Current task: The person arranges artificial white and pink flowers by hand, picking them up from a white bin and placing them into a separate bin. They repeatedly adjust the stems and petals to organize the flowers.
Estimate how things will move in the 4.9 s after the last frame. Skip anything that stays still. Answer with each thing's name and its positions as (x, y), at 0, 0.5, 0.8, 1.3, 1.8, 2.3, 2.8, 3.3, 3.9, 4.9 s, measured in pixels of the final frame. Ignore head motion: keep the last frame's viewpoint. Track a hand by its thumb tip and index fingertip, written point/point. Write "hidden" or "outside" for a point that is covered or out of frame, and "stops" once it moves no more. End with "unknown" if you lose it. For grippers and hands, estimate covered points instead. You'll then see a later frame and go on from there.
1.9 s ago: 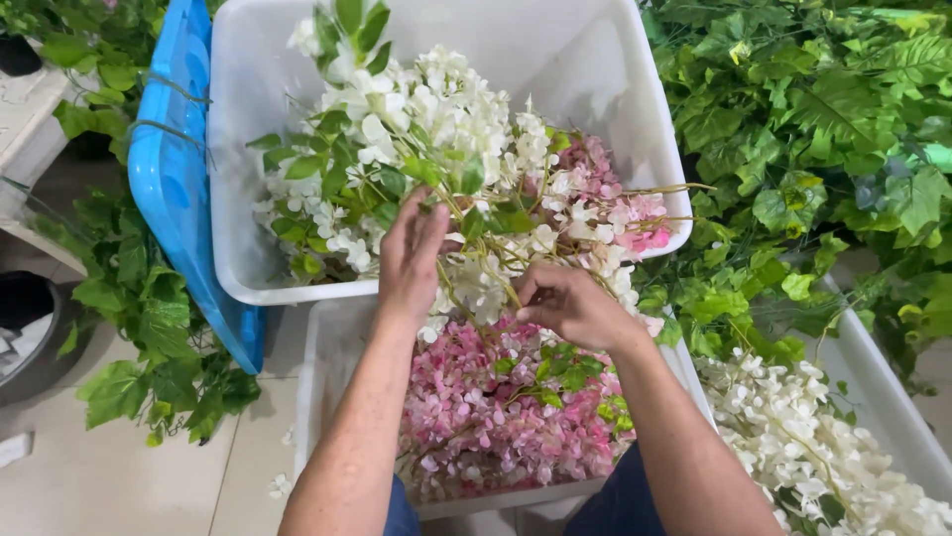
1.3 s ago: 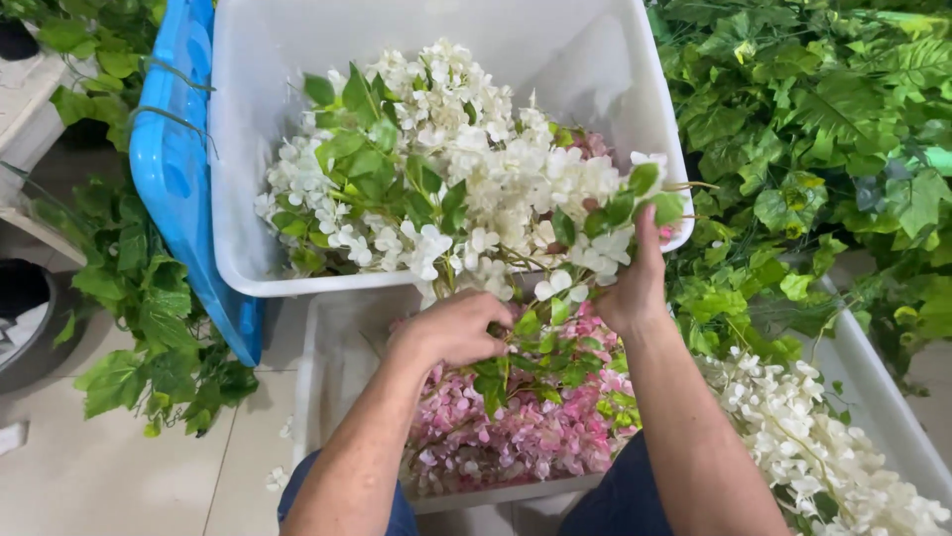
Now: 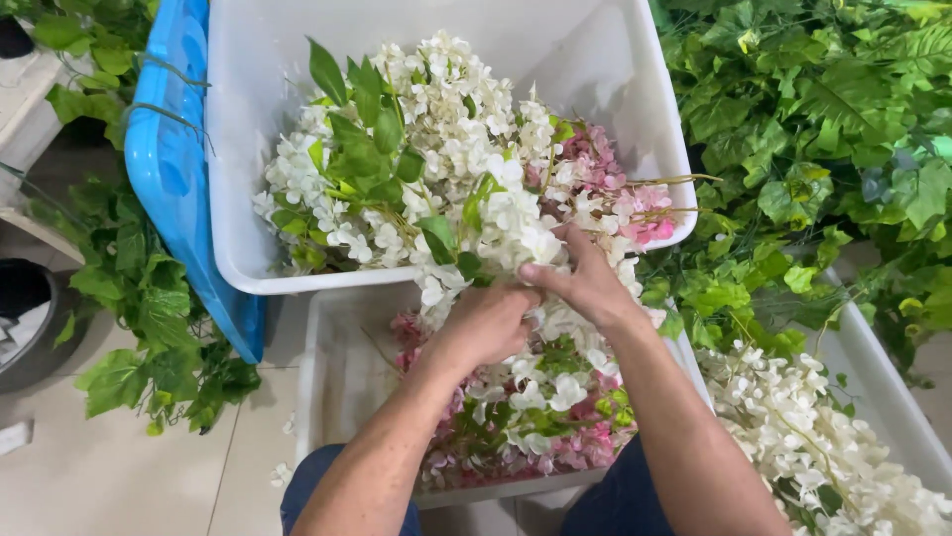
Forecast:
white artificial flower spray with green leaves: (483, 238) (515, 241) (522, 225) (504, 222) (508, 223) (523, 225) (514, 220) (535, 217) (521, 236) (549, 222)
left hand: (531, 329)/(535, 320) (484, 251)/(481, 241) (471, 234)/(471, 206) (492, 287)/(441, 269) (443, 279)/(430, 246) (448, 267)/(440, 269) (440, 233)/(405, 211) (419, 220)/(377, 190) (444, 223)/(414, 183) (494, 248)/(464, 215)
right hand: (536, 271)/(553, 236) (572, 239)/(580, 207) (576, 227)/(585, 199) (571, 229)/(576, 203) (576, 244)/(581, 217) (611, 225)/(613, 211) (578, 239)/(585, 225) (648, 217)/(670, 200) (578, 265)/(594, 237) (555, 272)/(624, 193)

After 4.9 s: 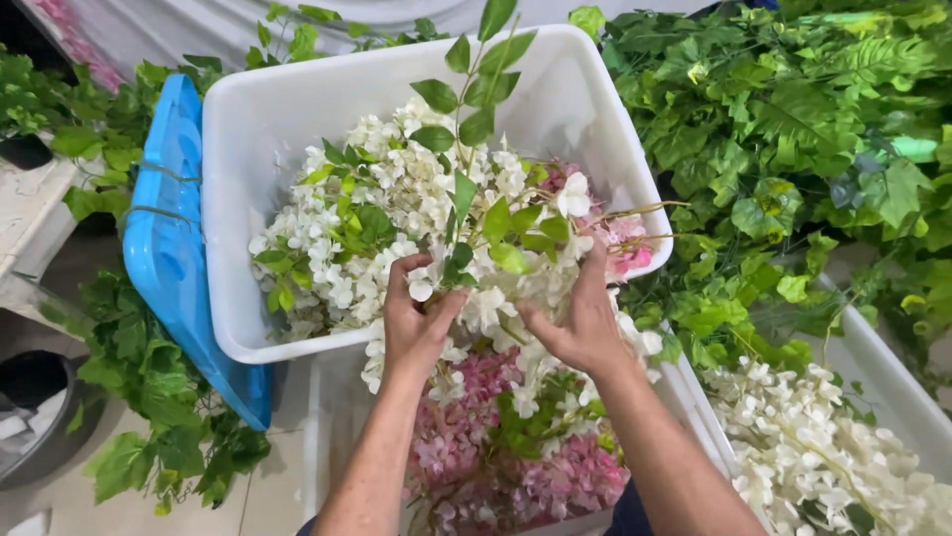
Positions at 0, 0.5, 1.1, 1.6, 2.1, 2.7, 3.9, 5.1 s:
white artificial flower spray with green leaves: (513, 268) (512, 277) (533, 272) (520, 275) (490, 279) (491, 272) (542, 267) (574, 315)
left hand: (463, 297)/(436, 269) (472, 288)/(430, 248) (448, 281)/(403, 244) (472, 305)/(426, 251) (488, 313)/(399, 253) (497, 328)/(413, 261) (471, 306)/(387, 247) (486, 370)/(480, 351)
right hand: (525, 313)/(578, 234) (491, 326)/(475, 297) (634, 273)/(621, 265) (474, 325)/(498, 287) (515, 286)/(506, 293) (487, 340)/(493, 334) (610, 253)/(605, 257) (662, 252)/(667, 251)

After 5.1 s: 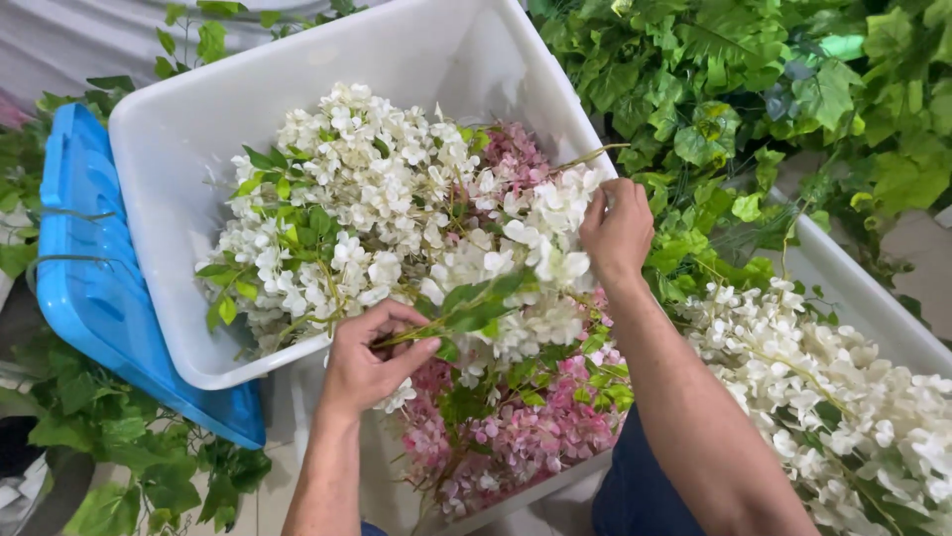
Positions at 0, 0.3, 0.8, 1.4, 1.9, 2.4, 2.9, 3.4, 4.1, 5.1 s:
white artificial flower spray with green leaves: (521, 275) (478, 263) (456, 264) (469, 257) (476, 271) (484, 270) (459, 261) (442, 248) (422, 250) (411, 254)
left hand: (438, 346)/(429, 329) (341, 298)/(340, 288) (366, 284)/(360, 287) (374, 291)/(371, 286) (357, 272)/(360, 263) (398, 284)/(405, 264) (443, 295)/(426, 277) (380, 278)/(397, 278) (395, 283)/(381, 269) (376, 280)/(361, 272)
right hand: (600, 195)/(606, 194) (601, 202)/(605, 202) (449, 265)/(485, 197) (496, 245)/(506, 201) (502, 253)/(510, 210) (506, 229)/(505, 221) (457, 284)/(435, 248) (513, 226)/(515, 239) (492, 305)/(479, 270) (463, 319)/(451, 290)

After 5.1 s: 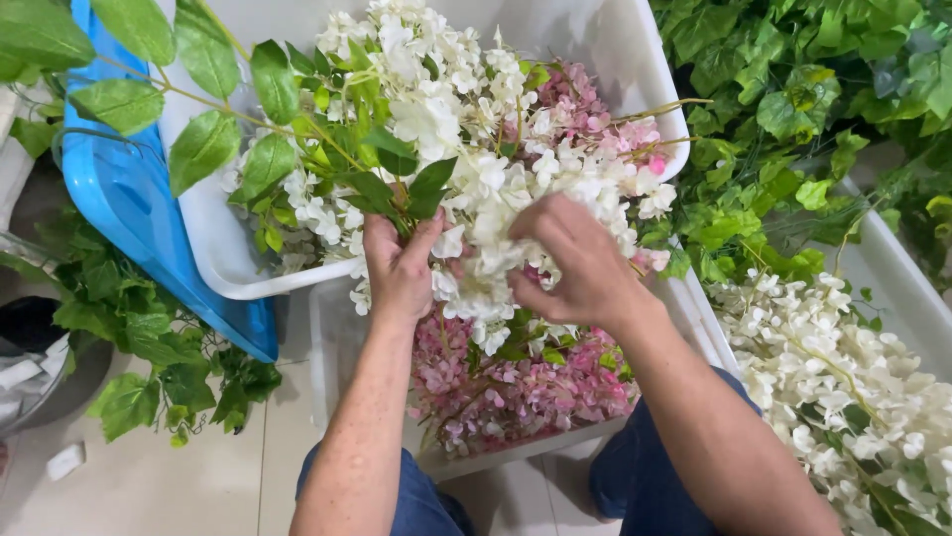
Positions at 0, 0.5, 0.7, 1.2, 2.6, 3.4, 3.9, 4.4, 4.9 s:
white artificial flower spray with green leaves: (469, 194) (471, 185) (478, 179) (508, 172) (543, 209) (475, 194) (447, 223) (456, 209) (469, 169)
left hand: (426, 217)/(410, 206) (432, 208)/(417, 197) (435, 219)/(430, 204) (428, 210)/(440, 196) (487, 265)/(473, 174) (411, 192)/(407, 181) (353, 200)/(366, 187) (388, 197)/(380, 185) (431, 219)/(366, 169)
right hand: (514, 274)/(508, 241) (493, 265)/(504, 263) (499, 234)/(525, 199) (573, 197)/(576, 170) (535, 235)/(518, 214) (540, 254)/(537, 235) (530, 308)/(528, 279) (476, 318)/(490, 288) (505, 244)/(511, 255)

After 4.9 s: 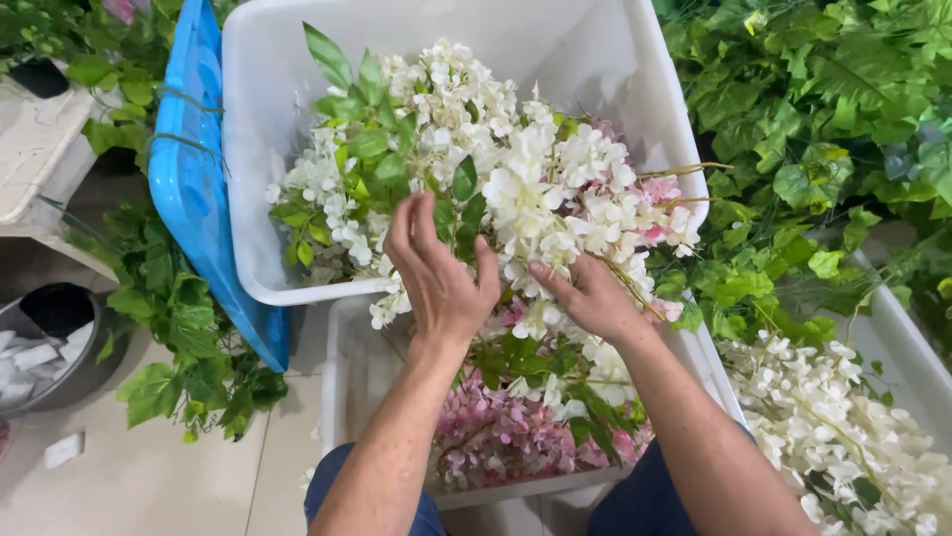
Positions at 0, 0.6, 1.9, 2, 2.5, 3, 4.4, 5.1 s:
white artificial flower spray with green leaves: (513, 201) (498, 208) (504, 219) (503, 220) (504, 232) (501, 228) (527, 227) (568, 227)
left hand: (475, 242)/(428, 191) (490, 259)/(458, 226) (490, 241)/(466, 206) (492, 242)/(467, 204) (494, 273)/(484, 198) (493, 267)/(456, 181) (534, 276)/(496, 192) (524, 270)/(510, 275)
right hand: (537, 273)/(540, 284) (535, 348)/(537, 273) (564, 344)/(568, 307) (570, 335)/(565, 282) (564, 277)/(575, 264) (502, 325)/(541, 289) (543, 281)/(549, 247) (616, 229)/(603, 238)

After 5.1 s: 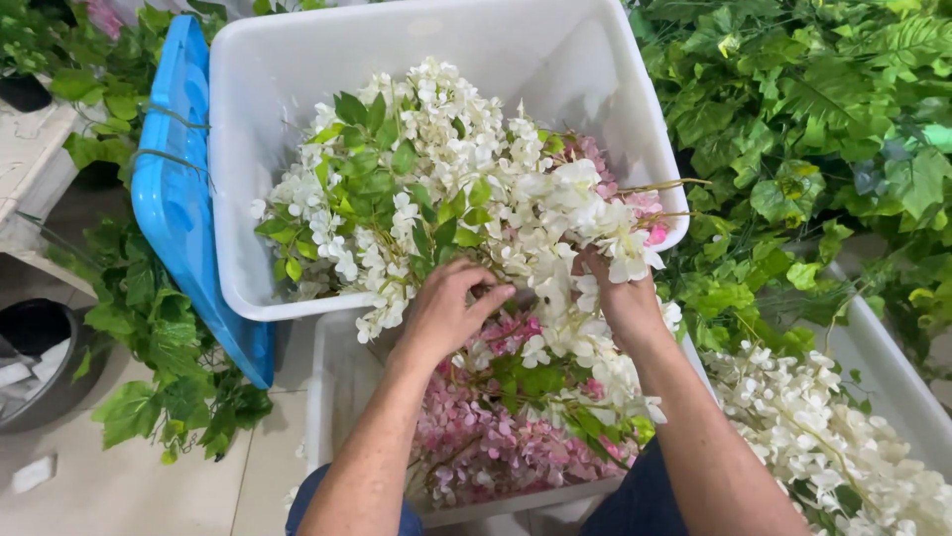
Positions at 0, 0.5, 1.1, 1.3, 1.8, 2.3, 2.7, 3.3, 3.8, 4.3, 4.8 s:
white artificial flower spray with green leaves: (550, 246) (543, 238) (503, 216) (490, 231) (514, 235) (538, 283) (510, 272) (540, 271) (516, 254) (502, 236) (488, 243)
left hand: (507, 288)/(494, 292) (572, 328)/(536, 264) (495, 265)/(488, 245) (477, 258)/(471, 236) (485, 260)/(462, 224) (482, 312)/(481, 273) (470, 280)/(469, 283) (477, 319)/(471, 302) (530, 309)/(529, 284) (500, 286)/(495, 237) (467, 274)/(464, 227)
right hand: (598, 247)/(585, 256) (589, 263)/(590, 252) (542, 297)/(567, 220) (526, 338)/(535, 265) (574, 281)/(567, 241) (614, 253)/(641, 205) (502, 353)/(527, 261) (613, 227)/(612, 209) (564, 269)/(573, 225) (523, 324)/(519, 284) (537, 337)/(555, 308)

